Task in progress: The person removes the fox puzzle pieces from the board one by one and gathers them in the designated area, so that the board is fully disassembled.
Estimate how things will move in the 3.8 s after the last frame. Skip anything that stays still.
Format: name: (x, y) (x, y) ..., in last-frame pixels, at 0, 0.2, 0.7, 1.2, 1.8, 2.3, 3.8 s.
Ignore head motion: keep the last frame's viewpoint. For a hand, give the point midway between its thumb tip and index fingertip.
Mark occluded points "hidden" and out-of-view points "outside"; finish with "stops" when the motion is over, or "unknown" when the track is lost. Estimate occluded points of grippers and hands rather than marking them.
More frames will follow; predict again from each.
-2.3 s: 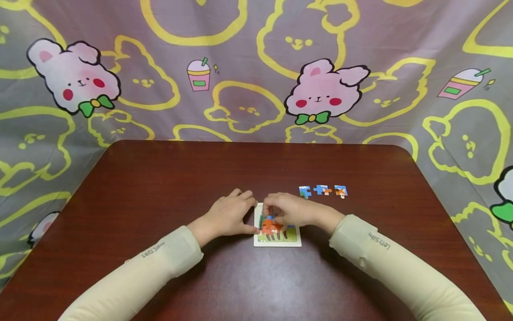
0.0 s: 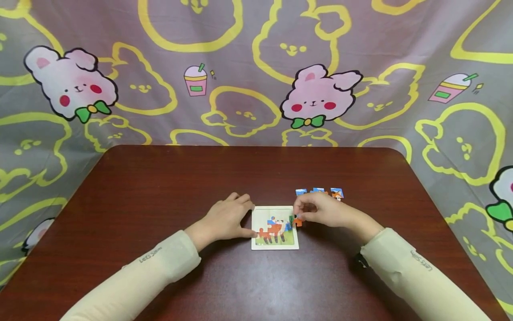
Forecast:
puzzle piece with green tree and orange fox back: (296, 221) (301, 218) (308, 212) (308, 213) (310, 213) hidden hidden
right hand: (298, 218) (302, 215) (311, 209) (311, 208) (313, 205) (286, 219) (276, 223)

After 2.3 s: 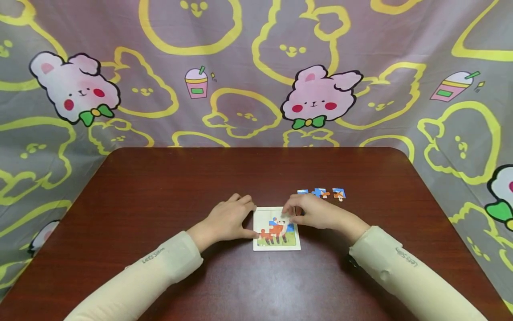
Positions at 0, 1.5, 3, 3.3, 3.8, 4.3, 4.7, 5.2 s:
puzzle piece with orange fox body and blue sky: (276, 227) (276, 227) (275, 228) (276, 228) (276, 228) (275, 224) (273, 222) (282, 219)
right hand: (287, 219) (277, 224) (276, 231) (277, 230) (276, 229) (273, 224) (274, 221) (282, 214)

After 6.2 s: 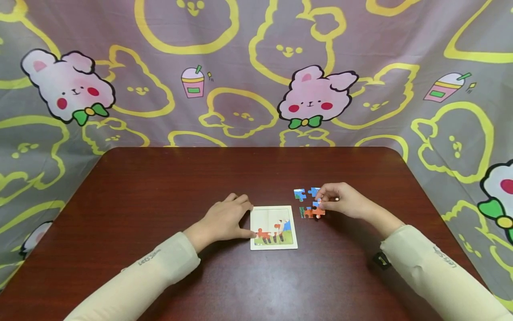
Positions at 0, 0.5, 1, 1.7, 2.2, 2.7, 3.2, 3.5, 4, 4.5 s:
right hand: (318, 205) (323, 206) (322, 203) (297, 213) (283, 227) (280, 230) (281, 230) (282, 230) stops

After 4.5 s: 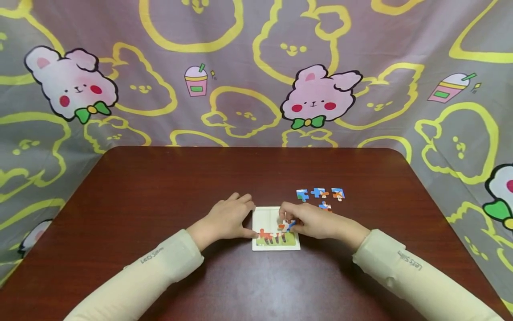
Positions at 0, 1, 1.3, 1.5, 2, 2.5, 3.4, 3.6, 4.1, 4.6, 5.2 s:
puzzle piece with white fox face and blue sky: (286, 226) (303, 219) (311, 215) (318, 212) (338, 203) (347, 208) (346, 213) stops
right hand: (286, 227) (303, 219) (311, 215) (317, 211) (337, 202) (346, 207) (347, 206) (333, 207) (289, 218) (268, 233) (267, 237)

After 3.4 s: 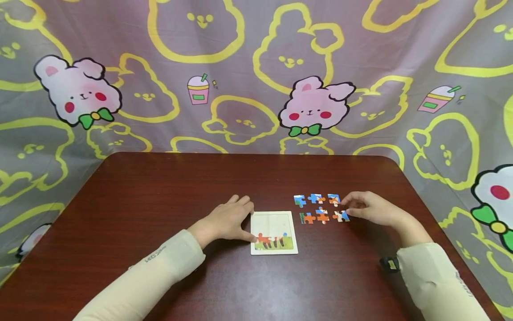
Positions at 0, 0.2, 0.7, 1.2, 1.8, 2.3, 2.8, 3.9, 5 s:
corner puzzle piece with orange fox tail and grass: (261, 243) (261, 243) (261, 243) (261, 243) (261, 243) (261, 243) (262, 243) (266, 240) (305, 227)
right hand: (343, 210) (329, 211) (286, 222) (267, 236) (265, 240) (265, 240) (263, 238) (268, 236) (306, 224)

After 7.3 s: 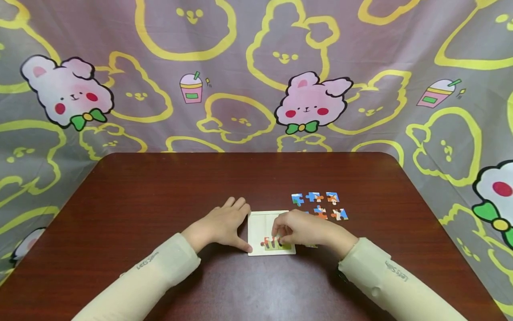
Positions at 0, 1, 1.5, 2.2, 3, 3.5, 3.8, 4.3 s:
puzzle piece with fox legs on grass: (271, 243) (270, 243) (270, 243) (270, 244) (282, 241) (294, 237) (304, 235) (325, 233)
right hand: (277, 241) (277, 244) (277, 242) (274, 243) (286, 238) (299, 234) (309, 231) (329, 230)

